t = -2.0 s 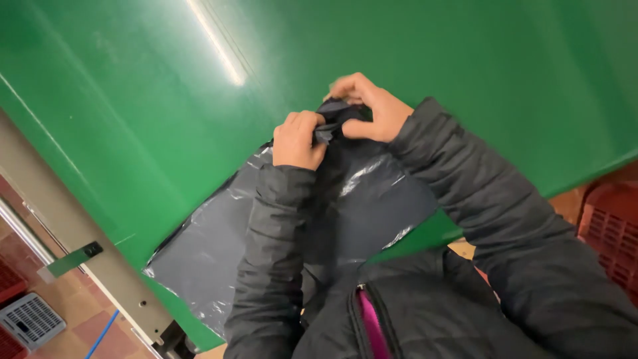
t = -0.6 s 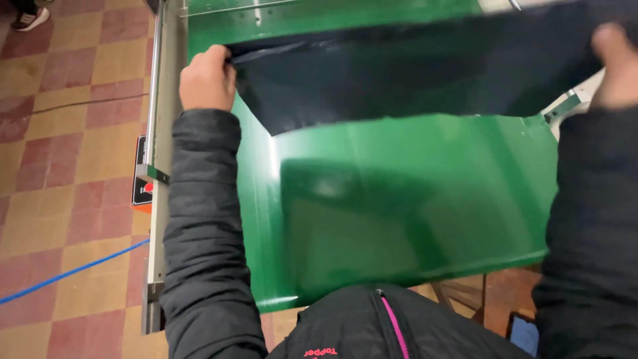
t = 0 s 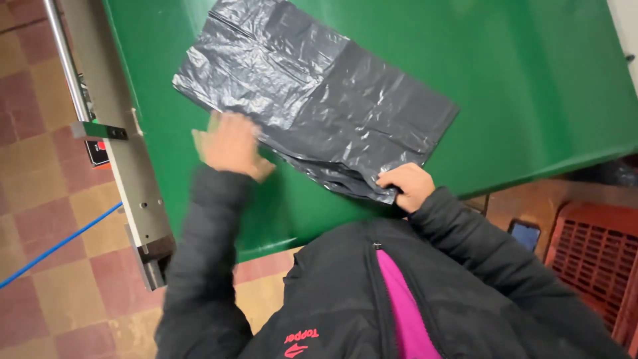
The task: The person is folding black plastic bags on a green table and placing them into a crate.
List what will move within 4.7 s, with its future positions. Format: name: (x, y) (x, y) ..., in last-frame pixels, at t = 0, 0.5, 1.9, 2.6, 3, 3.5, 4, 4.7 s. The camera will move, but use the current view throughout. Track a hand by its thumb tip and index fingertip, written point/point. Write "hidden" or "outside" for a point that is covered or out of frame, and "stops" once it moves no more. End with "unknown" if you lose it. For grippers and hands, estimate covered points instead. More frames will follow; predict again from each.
black plastic bag: (319, 105) (294, 112) (287, 114) (276, 105) (268, 90) (289, 110) (287, 119) (314, 111)
left hand: (261, 162)/(250, 128) (325, 197)/(328, 191) (254, 171)/(245, 161) (290, 152)/(279, 134) (276, 142)/(246, 122) (267, 123)/(239, 106) (233, 124)/(262, 110) (290, 117)/(277, 95)
right hand: (393, 188)/(382, 181) (407, 172)/(398, 154) (305, 62)/(307, 46) (285, 169)/(273, 139) (313, 104)/(310, 65) (301, 66)/(290, 31) (304, 72)/(296, 59) (309, 127)/(302, 94)

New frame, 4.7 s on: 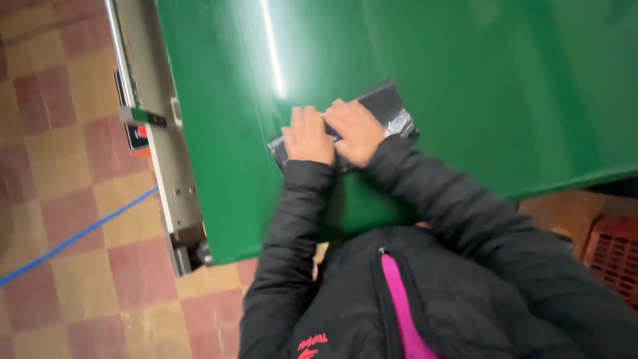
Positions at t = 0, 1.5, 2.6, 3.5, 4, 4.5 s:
black plastic bag: (344, 132) (391, 133) outside outside hidden hidden
left hand: (320, 138)/(309, 117) (374, 120)/(359, 126) outside outside unknown
right hand: (340, 147)/(333, 116) (413, 138)/(402, 141) outside outside outside outside

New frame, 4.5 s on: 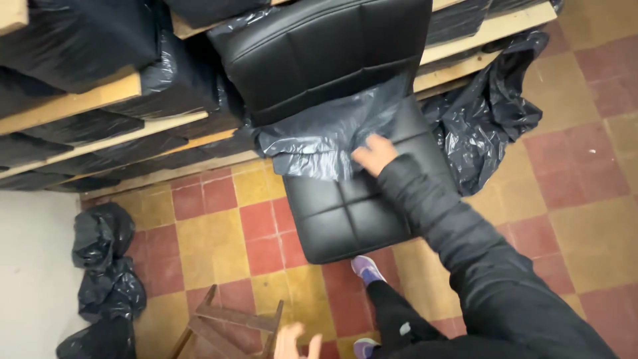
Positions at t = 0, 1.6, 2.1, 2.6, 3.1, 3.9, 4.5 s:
black plastic bag: (329, 135) hidden hidden outside outside hidden hidden

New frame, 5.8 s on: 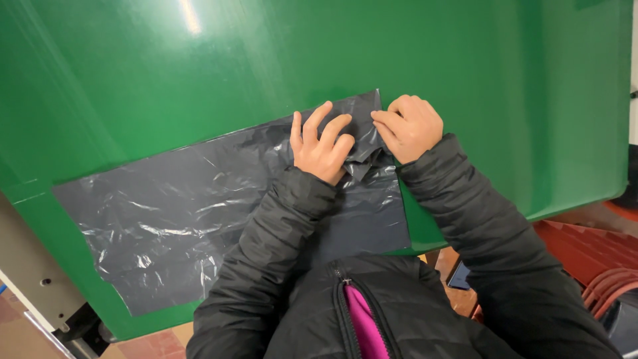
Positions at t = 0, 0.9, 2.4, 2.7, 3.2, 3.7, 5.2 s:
black plastic bag: (231, 207) (228, 211) (231, 216) (235, 221) (267, 198) hidden hidden
left hand: (344, 142)/(346, 142) (336, 152)/(346, 121) (340, 155)/(346, 119) (343, 151)/(349, 126) (312, 130)/(314, 113) outside outside
right hand: (375, 123)/(373, 110) (375, 138)/(374, 131) (386, 138)/(382, 135) (392, 161)/(394, 160) (441, 277)/(444, 279) outside outside

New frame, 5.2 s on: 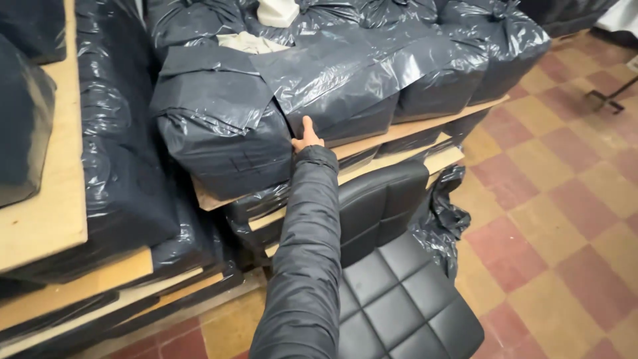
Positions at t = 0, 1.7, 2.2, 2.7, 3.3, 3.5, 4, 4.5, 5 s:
black plastic bag: (349, 75) hidden hidden hidden outside outside outside hidden hidden
black plastic bag: hidden (331, 19) (332, 48) (364, 64) (506, 229) (567, 305) outside hidden hidden
left hand: (311, 117)/(295, 137) (242, 86)/(235, 74) (332, 85)/(327, 65) (327, 18)/(338, 16) (508, 157)/(520, 173) (536, 252)/(540, 273) outside unknown

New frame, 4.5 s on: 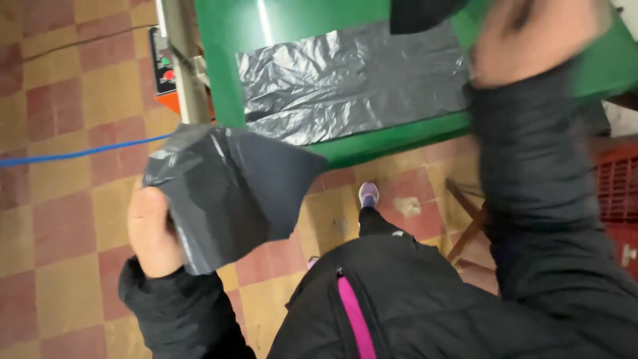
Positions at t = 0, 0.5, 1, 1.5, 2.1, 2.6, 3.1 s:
black plastic bag: (424, 14) (425, 80) (414, 82) (432, 76) (392, 88) (381, 97) (345, 94)
black plastic bag: (229, 189) outside outside outside outside outside outside
left hand: (148, 186)/(179, 158) outside (320, 32)/outside (360, 98)/(368, 88) (347, 152)/(343, 121) (300, 170)/(310, 151) outside
right hand: (494, 25)/(493, 19) (361, 138)/(358, 128) (359, 143)/(357, 132) (409, 130)/(410, 113) (444, 139)/(441, 131) (439, 146)/(440, 133) (389, 65)/(387, 52)

